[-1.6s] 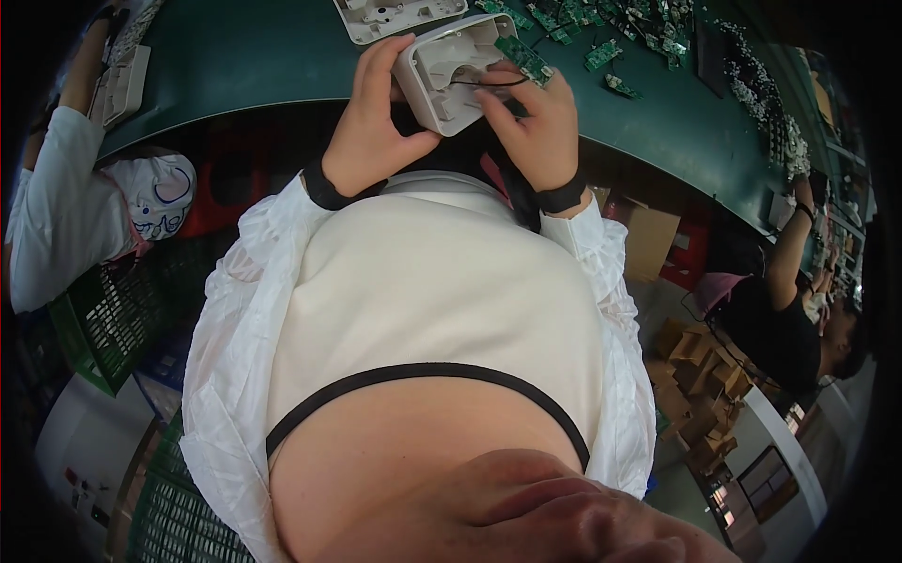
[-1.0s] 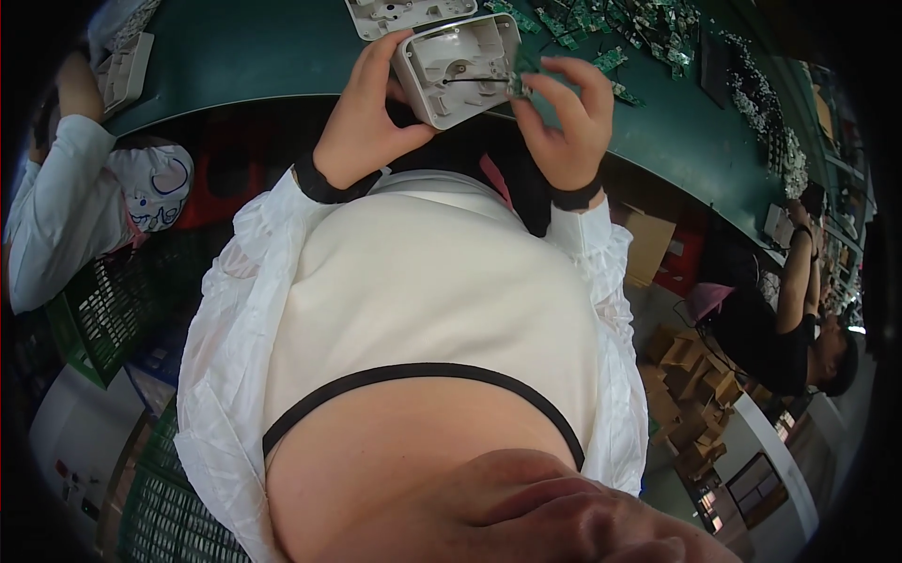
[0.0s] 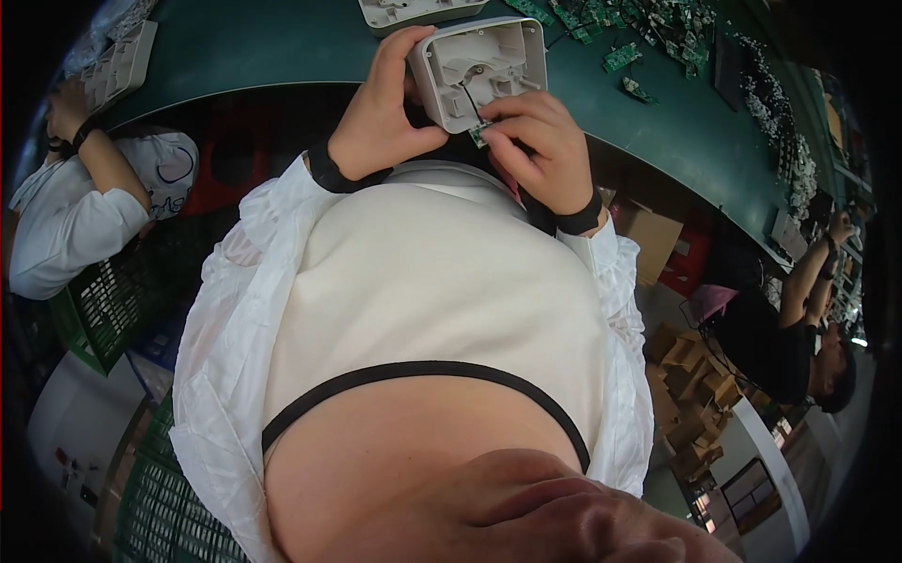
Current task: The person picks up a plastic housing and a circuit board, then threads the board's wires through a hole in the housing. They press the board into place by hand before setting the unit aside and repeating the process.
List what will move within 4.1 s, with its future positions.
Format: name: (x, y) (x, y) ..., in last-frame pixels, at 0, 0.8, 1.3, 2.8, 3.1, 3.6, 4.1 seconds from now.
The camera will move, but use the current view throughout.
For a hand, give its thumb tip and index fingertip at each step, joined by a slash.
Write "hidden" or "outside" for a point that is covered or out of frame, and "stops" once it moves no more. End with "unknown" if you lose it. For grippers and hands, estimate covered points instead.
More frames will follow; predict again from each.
white plastic housing: (479, 73) (486, 58) (758, 193) (785, 193) stops
white plastic housing: (420, 4) (420, 4) (420, 4) hidden (468, 23) (467, 22) (477, 27)
green circuit board with wire: hidden hidden hidden hidden (737, 121) (726, 119) (652, 61)
left hand: (445, 128)/(434, 34) (454, 125)/(429, 23) (376, 36)/outside unknown
right hand: (488, 144)/(494, 132) (510, 130)/(491, 111) (749, 238)/(750, 222) (707, 129)/(707, 121) (714, 126)/(720, 131) (708, 140)/(705, 145) (667, 97)/(669, 87)

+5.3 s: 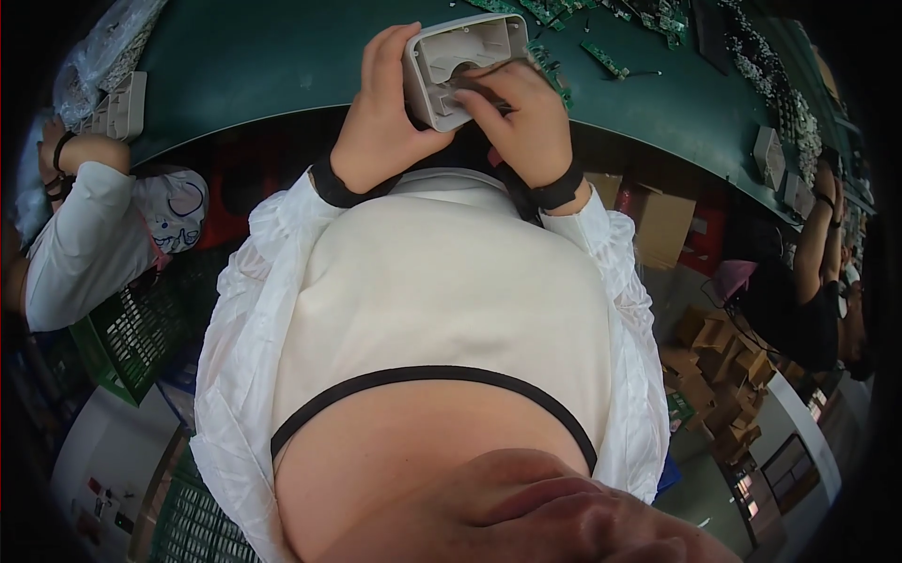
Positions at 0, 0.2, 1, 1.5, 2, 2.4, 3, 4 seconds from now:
white plastic housing: (465, 69) (462, 68) (455, 71) (457, 75) (458, 68) (515, 71) (738, 141) (764, 127)
white plastic housing: hidden hidden hidden hidden hidden outside outside (403, 10)
green circuit board with wire: (551, 77) (541, 65) (497, 87) (464, 131) (459, 129) (522, 153) hidden hidden
left hand: (449, 122)/(420, 26) (443, 119)/(414, 22) (446, 123)/(409, 29) (445, 130)/(410, 35) (444, 129)/(409, 33) outside outside outside
right hand: (472, 99)/(470, 84) (507, 96)/(505, 79) (508, 102)/(500, 77) (480, 145)/(472, 130) (470, 122)/(467, 106) (546, 149)/(535, 135) (728, 175)/(727, 163) (720, 114)/(722, 99)

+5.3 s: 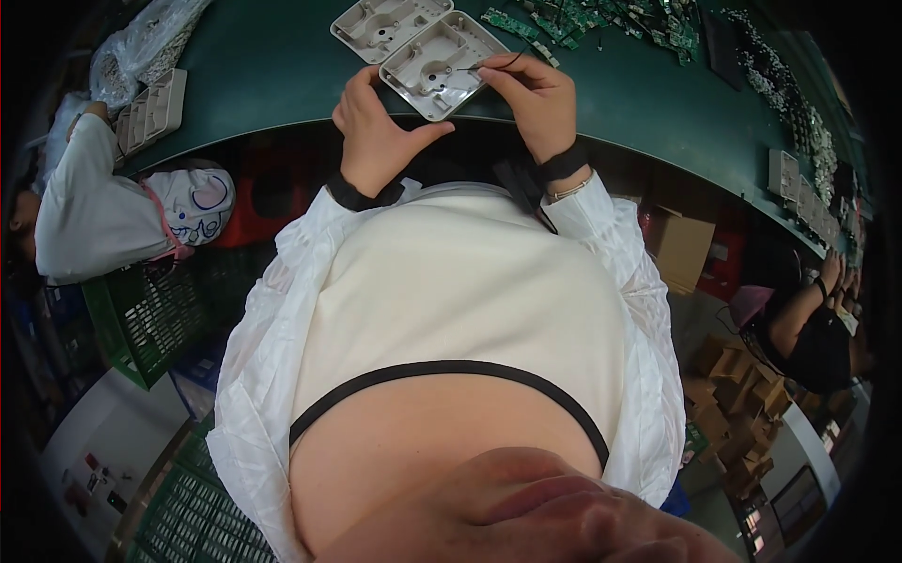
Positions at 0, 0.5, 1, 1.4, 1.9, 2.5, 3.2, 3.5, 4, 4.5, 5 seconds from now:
white plastic housing: (443, 66) (457, 65) (467, 70) (470, 74) (475, 72) (469, 83) (463, 94) (468, 89) (497, 100) (760, 161) (770, 163)
green circuit board with wire: (543, 53) (525, 61) (495, 65) (503, 61) (513, 49) (502, 119) (502, 143) (499, 142) (508, 158) hidden hidden
left hand: (444, 128)/(379, 69) (464, 124)/(406, 54) (461, 126)/(417, 55) (467, 133)/(424, 54) (464, 130)/(427, 46) (462, 135)/(428, 51) (469, 139)/(434, 52) (465, 144)/(436, 52) (469, 162)/(451, 65) (371, 56)/(309, 0) (396, 70)/(328, 8)
right hand: (486, 76)/(481, 67) (486, 86)/(484, 81) (478, 91)/(471, 83) (476, 96)/(474, 83) (521, 66)/(525, 50) (519, 128)/(506, 115) (513, 156)/(507, 145) (502, 141)/(501, 123) (533, 150)/(513, 138) (754, 191)/(752, 180) (750, 150)/(753, 141)

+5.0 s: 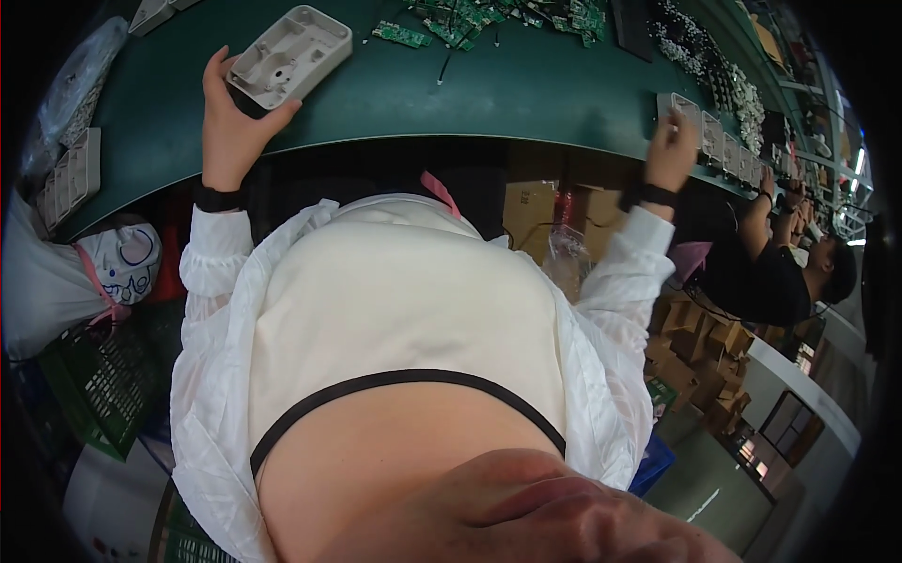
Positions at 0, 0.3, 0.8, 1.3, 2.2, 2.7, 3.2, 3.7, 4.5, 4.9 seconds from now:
white plastic housing: (289, 58) (353, 99) (373, 97) (392, 99) (389, 94) (390, 96) (384, 101) (382, 103) (377, 99) (397, 104)
green circuit board with wire: (450, 32) (459, 26) (526, 65) (469, 81) (457, 57) (445, 99) (411, 130) (403, 151) (392, 154) (411, 164)
left hand: (296, 102)/(231, 49) (339, 151)/(296, 61) (363, 146)/(315, 56) (381, 159)/(350, 64) (375, 150)/(346, 55) (380, 153)/(347, 61) (383, 160)/(339, 69) (376, 161)/(337, 70) (374, 163)/(332, 70) (383, 173)/(351, 73)
right hand: (658, 114)/(661, 105) (453, 42)/(436, 42) (537, 76)/(533, 66) (403, 117)/(399, 104) (430, 108)/(433, 88) (445, 100)/(452, 77) (413, 153)/(403, 128) (413, 163)/(404, 147) (391, 152)/(389, 132) (415, 158)/(406, 149)

